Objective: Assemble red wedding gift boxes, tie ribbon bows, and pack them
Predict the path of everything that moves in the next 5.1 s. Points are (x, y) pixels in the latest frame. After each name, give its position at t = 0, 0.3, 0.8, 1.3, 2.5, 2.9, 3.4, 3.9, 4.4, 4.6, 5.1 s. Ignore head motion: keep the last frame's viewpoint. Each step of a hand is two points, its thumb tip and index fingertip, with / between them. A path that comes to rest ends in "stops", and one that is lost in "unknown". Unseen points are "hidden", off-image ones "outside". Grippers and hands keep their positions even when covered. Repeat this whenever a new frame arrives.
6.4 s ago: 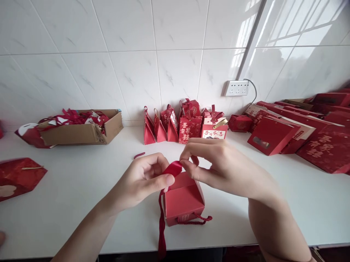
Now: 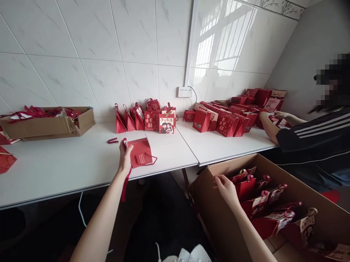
red gift box with rope handles: (139, 153) (156, 150) (163, 145) (159, 142) (159, 142) (159, 141) (161, 142) (164, 143) (162, 141) (161, 141) (161, 136)
red satin ribbon: (126, 182) (143, 142) (150, 168) (149, 157) (149, 157) (149, 157) (150, 159) (151, 161) (151, 156) (150, 155) (150, 141)
left hand: (130, 144)/(124, 138) (150, 144)/(144, 138) (161, 142)/(152, 135) (157, 140)/(149, 130) (156, 141)/(149, 131) (156, 141)/(150, 131) (157, 143)/(151, 132) (159, 146)/(153, 134) (150, 136)/(149, 133) (149, 135)/(150, 136) (151, 114)/(148, 121)
right hand: (215, 177)/(213, 179) (195, 151)/(193, 153) (166, 139)/(168, 130) (163, 137)/(164, 129) (163, 140)/(164, 130) (163, 141)/(164, 130) (166, 139)/(165, 131) (169, 141)/(168, 132) (169, 137)/(167, 129) (172, 131)/(170, 126) (156, 123)/(155, 123)

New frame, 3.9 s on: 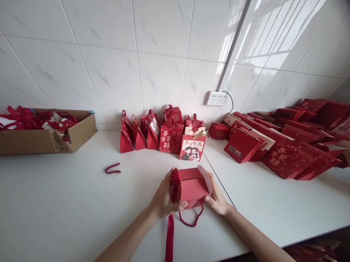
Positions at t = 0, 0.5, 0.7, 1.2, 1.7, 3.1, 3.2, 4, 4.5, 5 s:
red gift box with rope handles: (191, 187) (192, 189) (193, 191) (201, 195) (196, 188) (199, 192) (199, 192) (198, 191) stops
red satin ribbon: (171, 222) (171, 216) (172, 213) (180, 203) (189, 195) (177, 206) (179, 203) (179, 197) (177, 196) (186, 178)
left hand: (187, 203)/(175, 167) (173, 181)/(169, 167) (172, 179)/(170, 173) (182, 152)/(174, 161) (191, 149)/(198, 144) (206, 170)/(197, 178) (201, 163)/(193, 173) (204, 168)/(193, 177) (204, 167)/(194, 178) (175, 170)/(171, 180)
right hand: (206, 197)/(200, 169) (210, 195)/(200, 166) (217, 184)/(205, 162) (189, 169)/(186, 163) (209, 176)/(204, 174) (210, 179)/(212, 173) (211, 180)/(212, 174) (212, 181)/(217, 173) (207, 166)/(209, 172) (230, 133)/(226, 141)

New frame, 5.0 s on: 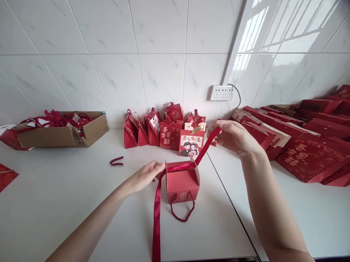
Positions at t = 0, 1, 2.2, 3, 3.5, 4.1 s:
red satin ribbon: (172, 169) (179, 166) (174, 161) (176, 171) (176, 169) (173, 140)
left hand: (165, 161)/(162, 172) (155, 156)/(139, 165) (171, 129)/(177, 128) (169, 129)/(170, 126) (182, 137)/(183, 128) (170, 125)/(172, 129)
right hand: (216, 123)/(213, 133) (246, 113)/(249, 110) (195, 110)/(194, 108) (189, 115)/(192, 120) (181, 117)/(182, 122) (181, 141)/(183, 143)

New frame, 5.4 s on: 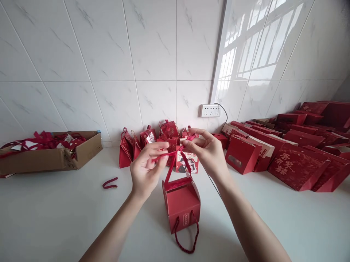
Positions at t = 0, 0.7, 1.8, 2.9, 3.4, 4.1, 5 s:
red satin ribbon: (178, 153) (181, 182) (177, 190) (178, 196) (179, 189) (186, 187) (182, 187)
left hand: (167, 155)/(169, 156) (136, 190)/(132, 194) (166, 196)/(161, 210) (169, 199)/(158, 214) (169, 193)/(166, 199) (189, 182)/(181, 189) (180, 190)/(184, 192)
right hand: (182, 141)/(186, 132) (224, 174)/(226, 165) (185, 195)/(188, 193) (186, 195)/(183, 201) (186, 185)/(179, 190) (183, 185)/(182, 191) (185, 186)/(186, 185)

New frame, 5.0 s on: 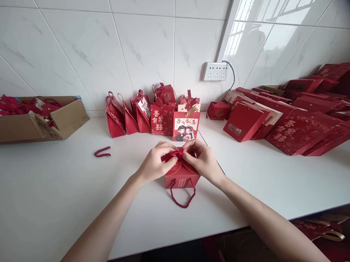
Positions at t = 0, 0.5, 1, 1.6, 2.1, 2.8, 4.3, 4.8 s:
red satin ribbon: (178, 154) (182, 156) (180, 155) (180, 154) (180, 156) (182, 163) (191, 163) (189, 162)
left hand: (176, 157)/(180, 158) (180, 153)/(183, 160) (176, 153)/(180, 164) (177, 155)/(183, 164) (171, 153)/(171, 160) (166, 162)/(158, 167) (175, 169)/(194, 166) (176, 170)/(194, 162)
right hand: (182, 152)/(183, 152) (182, 151)/(185, 153) (185, 160)/(185, 160) (187, 159)/(185, 160) (192, 157)/(190, 162) (201, 164)/(197, 174) (203, 157)/(209, 163) (193, 139)/(199, 145)

